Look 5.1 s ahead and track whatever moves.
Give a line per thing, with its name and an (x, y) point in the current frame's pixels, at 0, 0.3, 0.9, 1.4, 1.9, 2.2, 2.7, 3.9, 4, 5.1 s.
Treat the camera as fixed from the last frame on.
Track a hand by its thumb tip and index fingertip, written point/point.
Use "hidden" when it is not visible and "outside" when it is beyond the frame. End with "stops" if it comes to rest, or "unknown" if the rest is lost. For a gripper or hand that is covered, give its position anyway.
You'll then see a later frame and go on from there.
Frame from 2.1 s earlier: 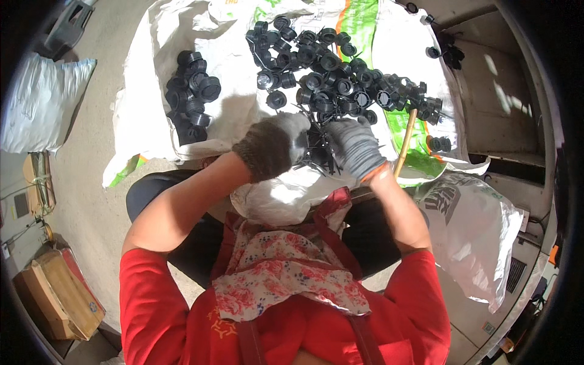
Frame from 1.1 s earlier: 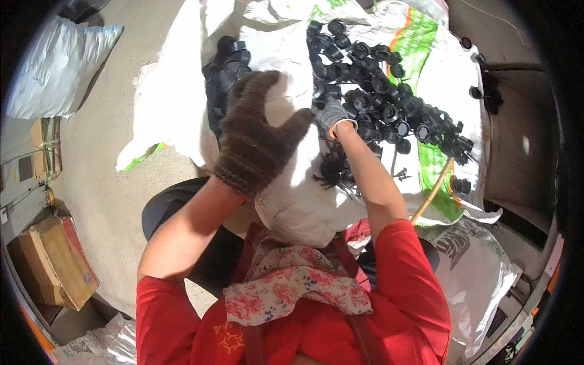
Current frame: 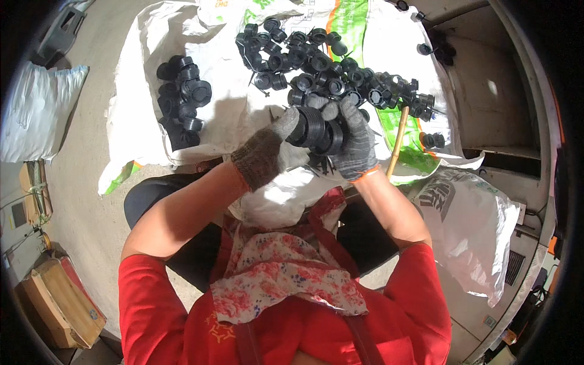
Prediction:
black plastic cap: (330, 137) (295, 135) hidden hidden hidden hidden hidden hidden hidden hidden
black plastic cap: hidden hidden hidden hidden hidden (292, 119) (298, 131) hidden hidden hidden
black plastic cap: hidden hidden hidden hidden (312, 141) (327, 137) hidden hidden hidden hidden
left hand: (293, 113)/(306, 117) (307, 149)/(299, 119) (242, 114)/(223, 79) (262, 112)/(248, 84) (302, 158)/(311, 111) (294, 132)/(291, 123) (310, 132)/(301, 127) (257, 94)/(234, 63) (263, 101)/(242, 68) (300, 148)/(299, 133)
right hand: (348, 103)/(325, 110) (299, 121)/(294, 113) (312, 50)/(327, 42) (288, 124)/(288, 103) (308, 161)/(308, 125) (321, 160)/(311, 120) (319, 138)/(320, 117) (315, 132)/(311, 115) (313, 134)/(310, 118) (314, 137)/(308, 121)

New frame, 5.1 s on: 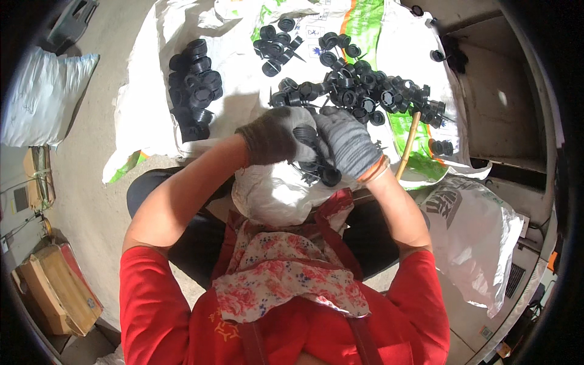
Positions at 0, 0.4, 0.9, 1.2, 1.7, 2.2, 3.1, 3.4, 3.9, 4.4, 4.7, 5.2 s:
black plastic cap: (306, 137) (308, 108) hidden hidden hidden hidden hidden hidden hidden hidden hidden hidden
black plastic cap: hidden hidden hidden hidden (324, 118) (296, 97) hidden hidden hidden hidden hidden hidden
black plastic cap: hidden hidden hidden hidden hidden hidden hidden hidden (311, 111) (318, 123) (306, 120) hidden
black plastic cap: hidden hidden hidden hidden hidden hidden hidden hidden (349, 135) (335, 124) (324, 117) (304, 104)
left hand: (313, 147)/(312, 132) (318, 130)/(318, 96) (263, 81)/(244, 54) (288, 107)/(273, 93) (315, 114)/(316, 112) (299, 97)/(304, 83) (254, 82)/(235, 54) (272, 96)/(256, 66) (314, 124)/(298, 86) (314, 134)/(311, 106) (318, 136)/(314, 115) (313, 121)/(311, 84)
right hand: (326, 136)/(321, 120) (321, 85)/(316, 73) (318, 114)/(330, 102) (313, 116)/(321, 104) (318, 142)/(321, 110) (370, 101)/(347, 109) (319, 101)/(326, 91) (311, 120)/(317, 111) (349, 129)/(340, 115) (327, 136)/(326, 105) (343, 125)/(334, 112) (311, 79)/(307, 66)

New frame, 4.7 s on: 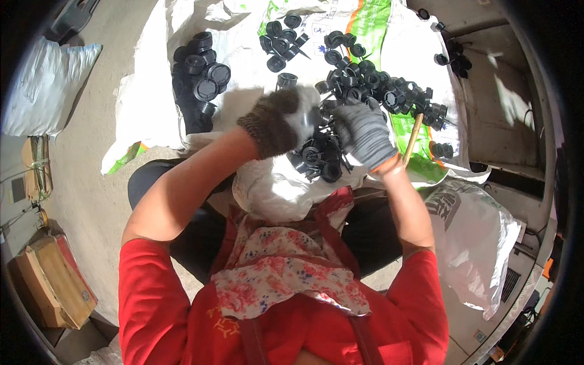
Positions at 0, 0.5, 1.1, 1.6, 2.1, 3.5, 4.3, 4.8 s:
black plastic cap: (329, 115) (310, 101) hidden hidden hidden hidden hidden hidden
black plastic cap: hidden hidden (298, 142) (314, 121) (324, 132) hidden hidden hidden
black plastic cap: hidden hidden hidden hidden hidden (305, 106) (321, 151) (325, 105)
black plastic cap: hidden hidden hidden hidden hidden (316, 144) (349, 136) (375, 129)
left hand: (324, 133)/(320, 112) (320, 118)/(319, 81) (296, 115)/(284, 96) (320, 138)/(315, 109) (318, 130)/(320, 106) (303, 115)/(296, 108) (328, 153)/(331, 140) (325, 112)/(327, 101)
right hand: (347, 123)/(338, 110) (318, 76)/(314, 63) (299, 153)/(302, 138) (315, 140)/(322, 109) (363, 139)/(356, 149) (319, 143)/(314, 127) (339, 135)/(339, 121) (402, 108)/(379, 113)

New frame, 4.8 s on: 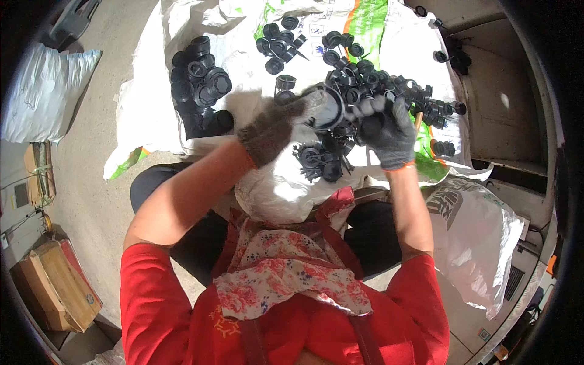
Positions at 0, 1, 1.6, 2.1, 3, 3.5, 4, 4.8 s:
black plastic cap: hidden hidden (312, 138) (325, 105) hidden hidden hidden hidden
black plastic cap: hidden hidden hidden hidden (319, 110) (323, 113) (328, 132) hidden
black plastic cap: hidden hidden hidden hidden (323, 148) (337, 152) (355, 158) hidden
left hand: (323, 114)/(327, 104) (258, 87)/(236, 63) (314, 134)/(319, 129) (333, 138)/(329, 97) (317, 122)/(300, 102) (333, 126)/(328, 110) (327, 128)/(331, 111) (279, 87)/(279, 73)
right hand: (401, 109)/(378, 115) (278, 93)/(297, 94) (318, 121)/(311, 100) (350, 80)/(335, 74) (336, 134)/(335, 136) (335, 139)/(353, 96) (343, 144)/(342, 139) (314, 84)/(319, 70)

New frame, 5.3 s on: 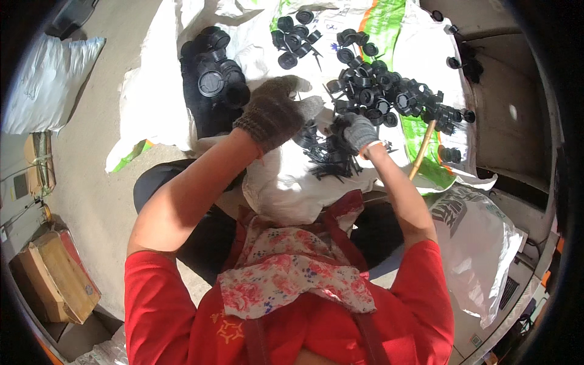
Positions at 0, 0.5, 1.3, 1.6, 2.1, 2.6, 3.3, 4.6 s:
black plastic cap: hidden (330, 119) (334, 98) hidden hidden hidden hidden hidden
black plastic cap: hidden (342, 154) (328, 120) (322, 107) hidden hidden hidden hidden
left hand: (312, 108)/(309, 97) (331, 116)/(321, 111) (330, 94)/(340, 89) (323, 121)/(327, 93) (283, 95)/(273, 57) (318, 122)/(307, 117) (330, 130)/(327, 117) (286, 114)/(281, 74)
right hand: (347, 129)/(346, 116) (337, 157)/(348, 121) (363, 89)/(344, 80) (327, 71)/(325, 60) (322, 132)/(328, 134) (347, 146)/(363, 107) (377, 137)/(369, 144) (386, 83)/(383, 80)

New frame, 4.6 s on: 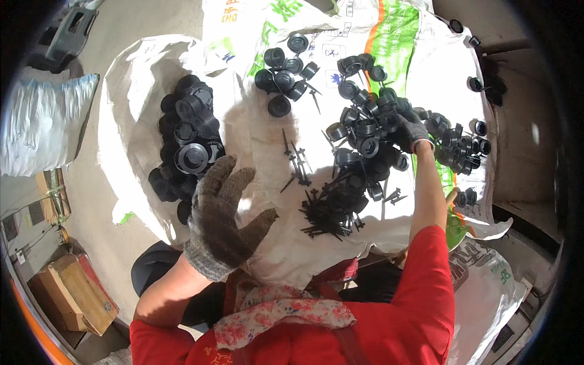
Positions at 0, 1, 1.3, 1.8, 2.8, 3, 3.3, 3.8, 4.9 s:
black plastic cap: hidden hidden hidden (295, 191) (302, 293) hidden hidden hidden hidden
black plastic cap: hidden hidden hidden hidden (344, 280) (363, 299) (312, 219) hidden hidden
left hand: (261, 214)/(249, 172) (210, 189)/(203, 159) (139, 158)/(143, 141) (295, 212)/(294, 190) (298, 294)/(315, 289) (205, 163)/(194, 147) (303, 238)/(310, 197) (239, 181)/(197, 149) (323, 233)/(332, 206)
right hand: (401, 117)/(397, 112) (291, 97)/(294, 89) (299, 186)/(301, 181) (324, 246)/(326, 226) (330, 263)/(329, 260) (355, 273)/(348, 275) (343, 192)/(308, 173) (304, 187)/(318, 160) (332, 235)/(341, 208)

